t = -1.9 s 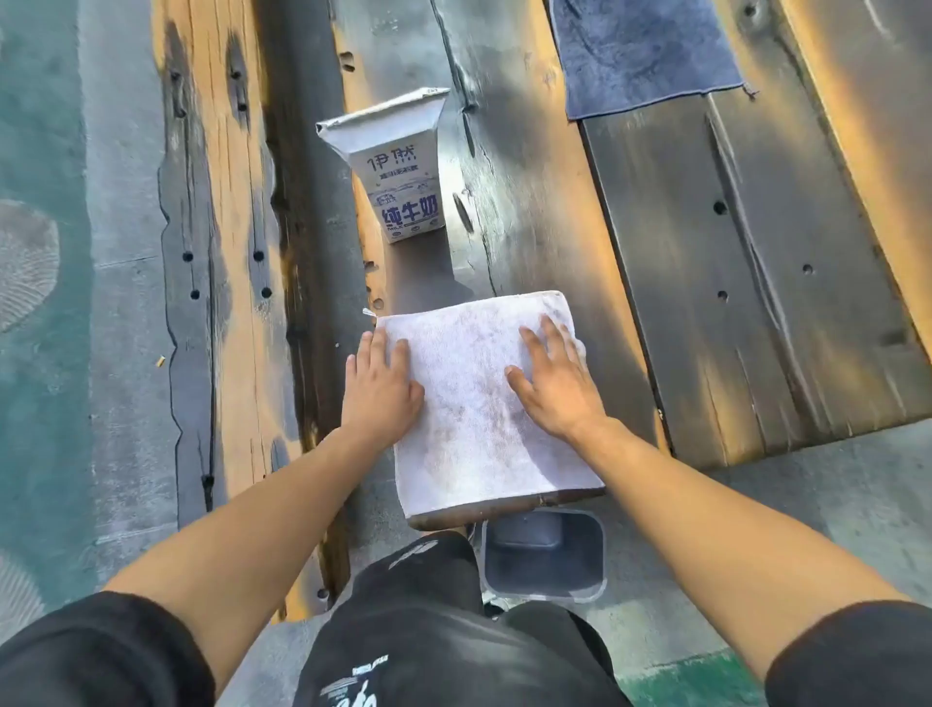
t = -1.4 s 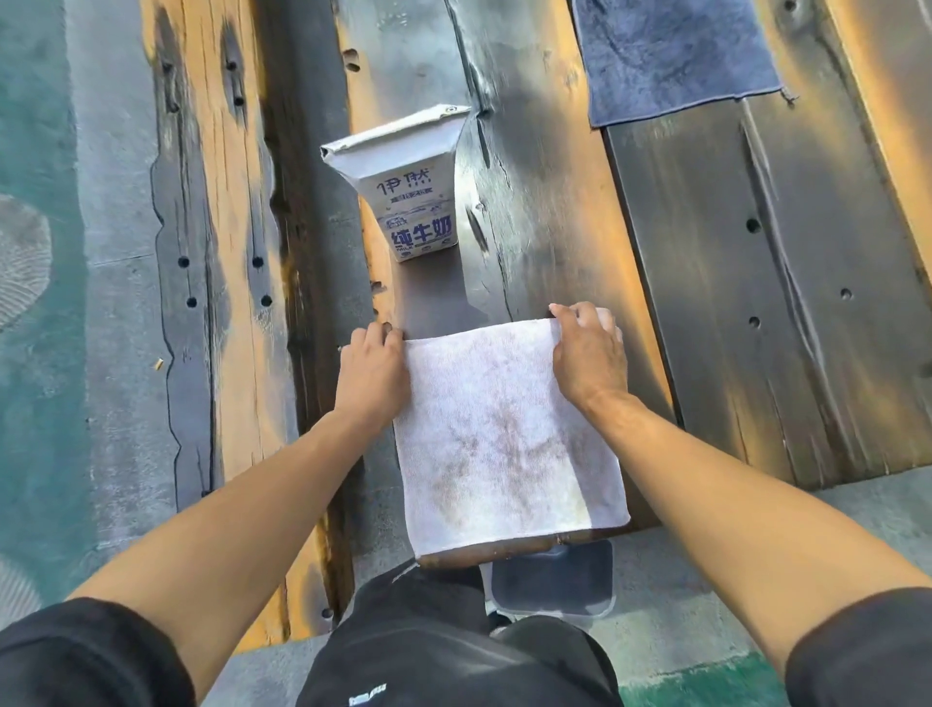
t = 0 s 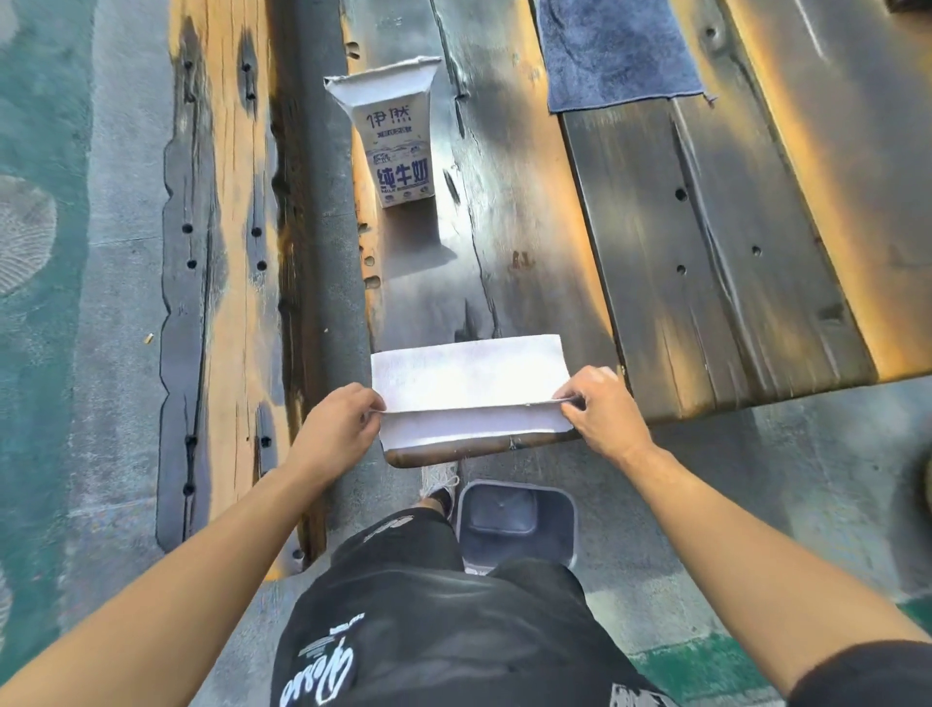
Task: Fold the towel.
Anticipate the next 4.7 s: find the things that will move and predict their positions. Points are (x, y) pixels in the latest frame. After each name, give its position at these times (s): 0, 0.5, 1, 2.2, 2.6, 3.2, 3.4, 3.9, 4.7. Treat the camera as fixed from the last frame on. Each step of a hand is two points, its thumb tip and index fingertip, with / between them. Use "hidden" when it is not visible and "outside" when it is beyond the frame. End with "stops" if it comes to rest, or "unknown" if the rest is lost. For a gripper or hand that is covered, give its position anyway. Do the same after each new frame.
white towel: (472, 388) (470, 392) (489, 399) (495, 372) (450, 385) (451, 380) (447, 379) (444, 385) (522, 462)
left hand: (376, 416)/(383, 411) (382, 443)/(383, 445) (488, 357)/(488, 351) (545, 304)/(559, 315) (445, 331)/(454, 332) (390, 369)/(400, 371) (397, 365)/(393, 363) (421, 392)/(406, 398) (485, 448)/(490, 432)
right hand: (565, 405)/(557, 402) (566, 418)/(555, 418) (572, 418)/(575, 421) (581, 388)/(583, 383) (480, 404)/(479, 396) (424, 432)/(424, 434) (450, 401)/(451, 406) (476, 386)/(485, 380) (555, 465)/(546, 443)

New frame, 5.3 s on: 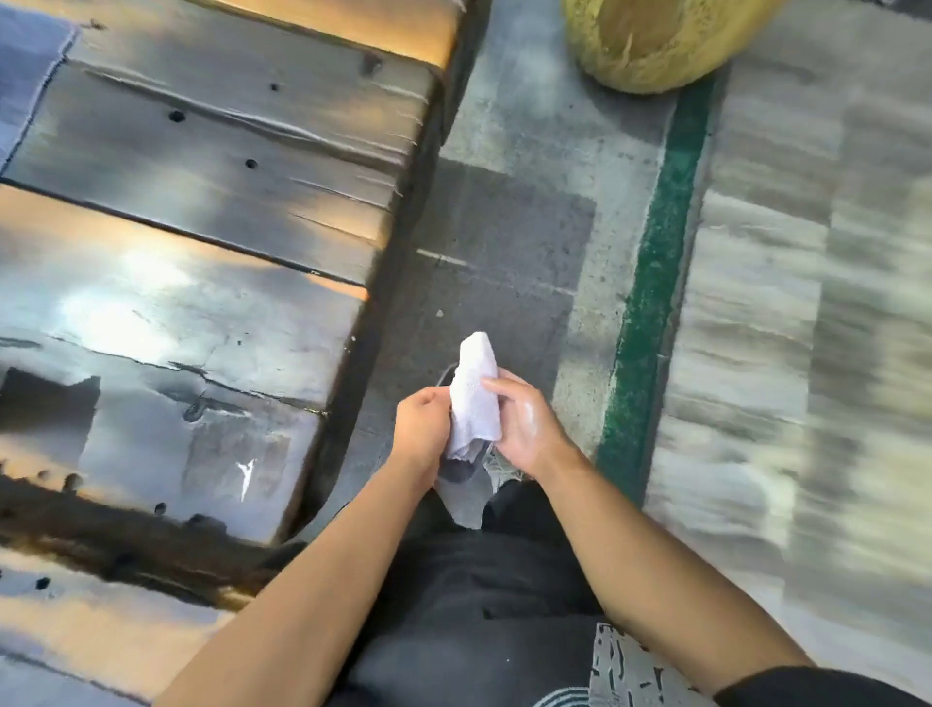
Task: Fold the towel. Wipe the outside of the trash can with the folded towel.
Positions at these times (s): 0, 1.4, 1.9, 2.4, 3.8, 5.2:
white towel: (473, 398) (539, 521) (534, 498) (544, 492) (500, 451) (497, 423)
gray plastic trash can: (460, 469) (460, 469) (460, 469) (464, 431) (473, 471) (473, 446)
left hand: (453, 400)/(462, 413) (542, 539)/(538, 524) (529, 490)/(513, 498) (491, 453)/(484, 438) (487, 442)/(489, 458) (479, 412)/(491, 423)
right hand: (479, 383)/(462, 371) (540, 523)/(539, 514) (546, 490)/(544, 492) (556, 486)/(556, 484) (508, 446)/(514, 446) (493, 426)/(494, 429)

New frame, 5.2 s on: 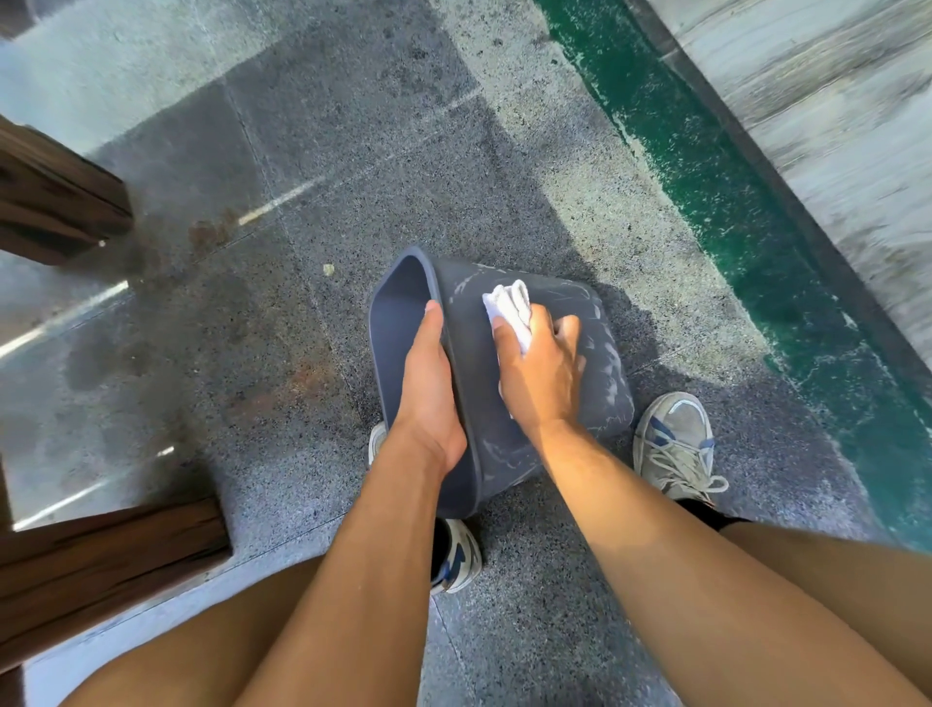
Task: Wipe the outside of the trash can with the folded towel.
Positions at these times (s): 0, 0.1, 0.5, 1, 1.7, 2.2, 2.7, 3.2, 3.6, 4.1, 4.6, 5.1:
white towel: (510, 311) (513, 311) (547, 316) (595, 321) (612, 316) (666, 349) (536, 306) (482, 288) (464, 305) (506, 303) (586, 290) (649, 293)
gray plastic trash can: (488, 379) (488, 376) (494, 374) (496, 362) (500, 366) (504, 357) (497, 385) (539, 396) (534, 380) (527, 397) (531, 382) (534, 377)
left hand: (446, 306)/(494, 315) (472, 316)/(492, 321) (454, 314)/(461, 325) (424, 301)/(460, 342) (415, 304)/(433, 354) (459, 295)/(487, 304) (436, 259)/(485, 292) (431, 254)/(509, 295) (426, 267)/(489, 301) (441, 277)/(481, 347) (459, 289)/(464, 360) (462, 297)/(457, 365)
right hand: (505, 318)/(515, 327) (511, 319)/(522, 327) (543, 323)/(558, 327) (594, 327)/(606, 326) (616, 323)/(626, 318) (667, 344)/(686, 340) (531, 309)/(548, 272) (472, 294)/(485, 283) (449, 318)/(462, 301) (498, 317)/(517, 316) (579, 302)/(588, 307) (646, 294)/(653, 306)

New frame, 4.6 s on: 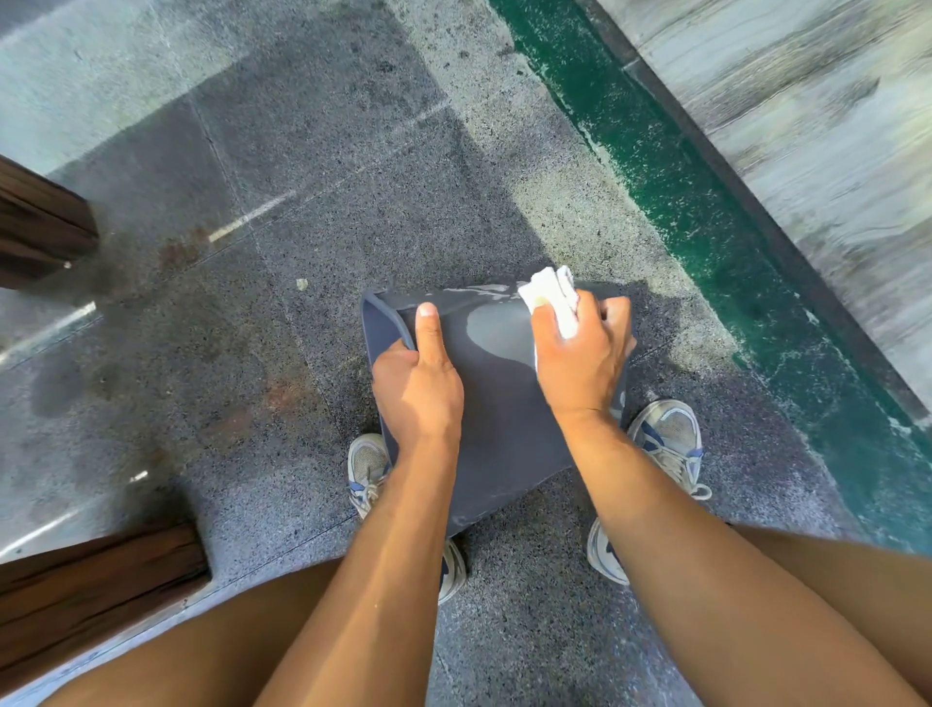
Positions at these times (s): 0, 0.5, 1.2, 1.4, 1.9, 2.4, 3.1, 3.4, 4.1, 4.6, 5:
white towel: (552, 299) (614, 298) (630, 311) (648, 322) (558, 312) (460, 307) (434, 308) (446, 318) (511, 305) (556, 293) (595, 282)
gray plastic trash can: (495, 394) (498, 389) (489, 388) (480, 364) (481, 391) (480, 387) (496, 364) (514, 362) (496, 372) (502, 368) (503, 365)
left hand: (422, 304)/(428, 375) (426, 312)/(422, 380) (381, 331)/(390, 385) (391, 316)/(401, 382) (378, 315)/(423, 338) (421, 331)/(458, 326) (405, 320)/(460, 334) (416, 325)/(469, 343) (399, 320)/(439, 349) (393, 328)/(422, 355) (387, 326)/(416, 355)
right hand: (545, 311)/(555, 315) (611, 300)/(620, 311) (628, 307)/(647, 313) (651, 309)/(676, 315) (553, 301)/(567, 277) (465, 302)/(475, 287) (434, 323)/(457, 307) (444, 335)/(466, 314) (512, 313)/(530, 296) (558, 299)/(576, 287) (594, 286)/(610, 283)

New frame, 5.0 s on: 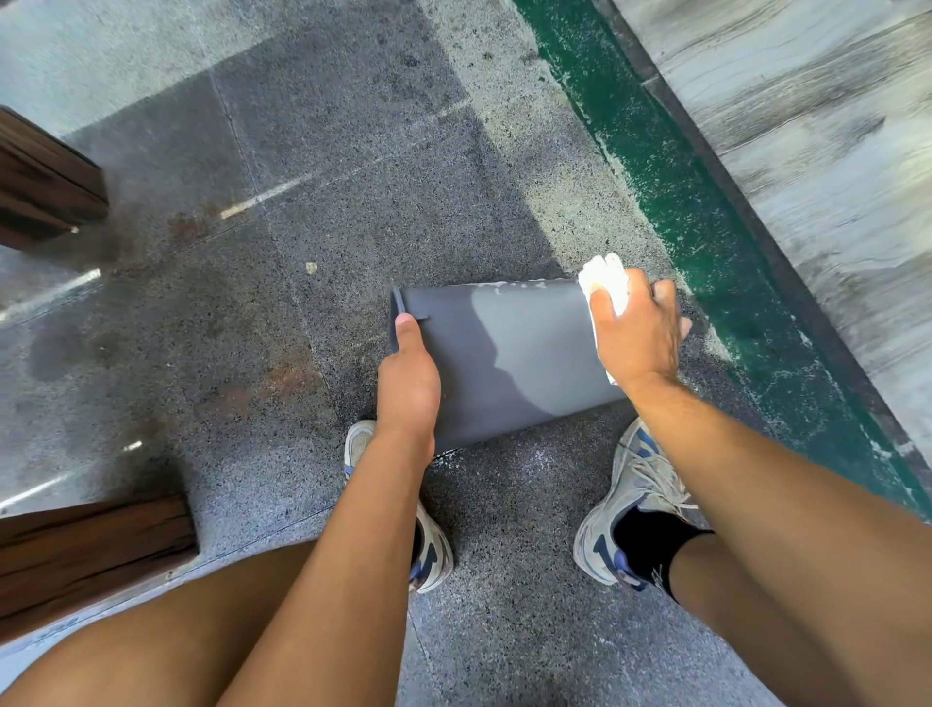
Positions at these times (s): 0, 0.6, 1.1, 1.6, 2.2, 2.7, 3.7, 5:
white towel: (604, 287) (631, 283) (662, 308) (690, 301) (536, 312) (466, 339) (505, 338) (604, 320)
gray plastic trash can: (513, 359) (520, 356) (528, 360) (527, 411) (478, 410) (467, 412) (473, 393) (483, 388)
left hand: (404, 311)/(428, 343) (406, 309)/(426, 323) (410, 302)/(441, 315) (468, 335)/(482, 344) (410, 311)/(473, 326) (409, 317)/(472, 334) (406, 328)/(411, 348) (404, 326)/(417, 347)
right hand: (603, 290)/(618, 289) (631, 282)/(647, 278) (662, 301)/(688, 297) (688, 293)/(708, 296) (542, 303)/(543, 257) (461, 347)/(478, 303) (498, 330)/(506, 316) (599, 311)/(610, 297)

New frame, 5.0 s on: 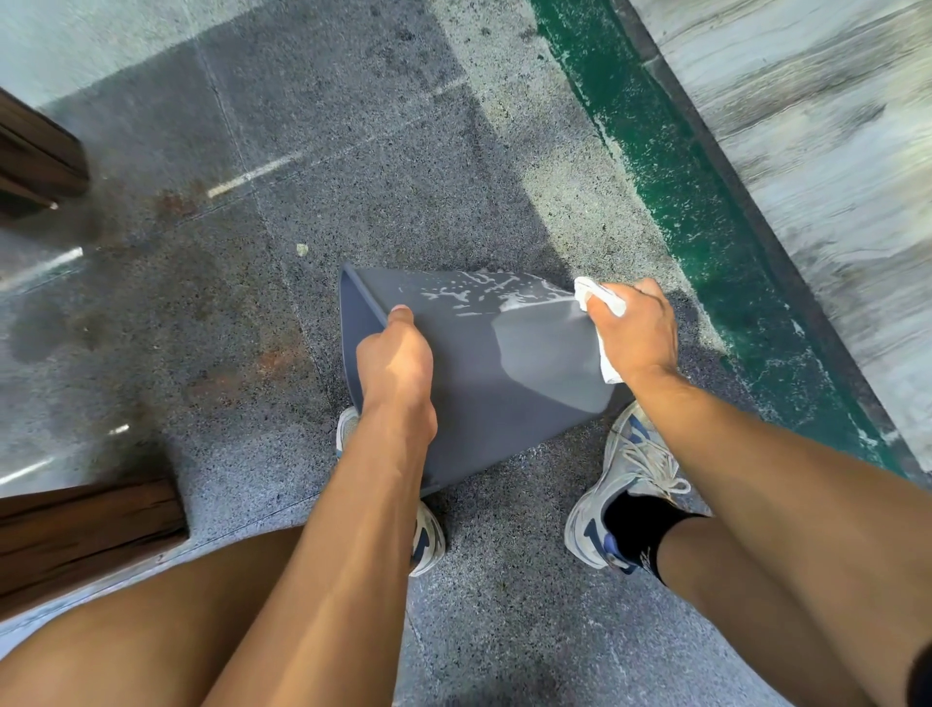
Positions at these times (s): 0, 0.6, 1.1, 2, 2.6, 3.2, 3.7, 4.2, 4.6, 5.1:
white towel: (600, 306) (623, 334) (656, 356) (522, 331) (477, 327) (458, 333) (476, 340) (498, 336) (537, 324) (575, 313)
left hand: (397, 309)/(411, 330) (399, 295)/(389, 317) (418, 272)/(425, 295) (449, 303)/(467, 329) (442, 296)/(489, 323) (420, 313)/(470, 328) (428, 318)/(449, 348) (420, 319)/(441, 352) (411, 323)/(426, 355) (402, 329)/(426, 376)
right hand: (595, 296)/(607, 282) (616, 320)/(619, 322) (666, 334)/(672, 350) (523, 306)/(537, 289) (468, 321)/(485, 308) (447, 324)/(458, 306) (469, 332)/(476, 308) (490, 329)/(498, 304) (532, 317)/(538, 300) (572, 306)/(578, 289)

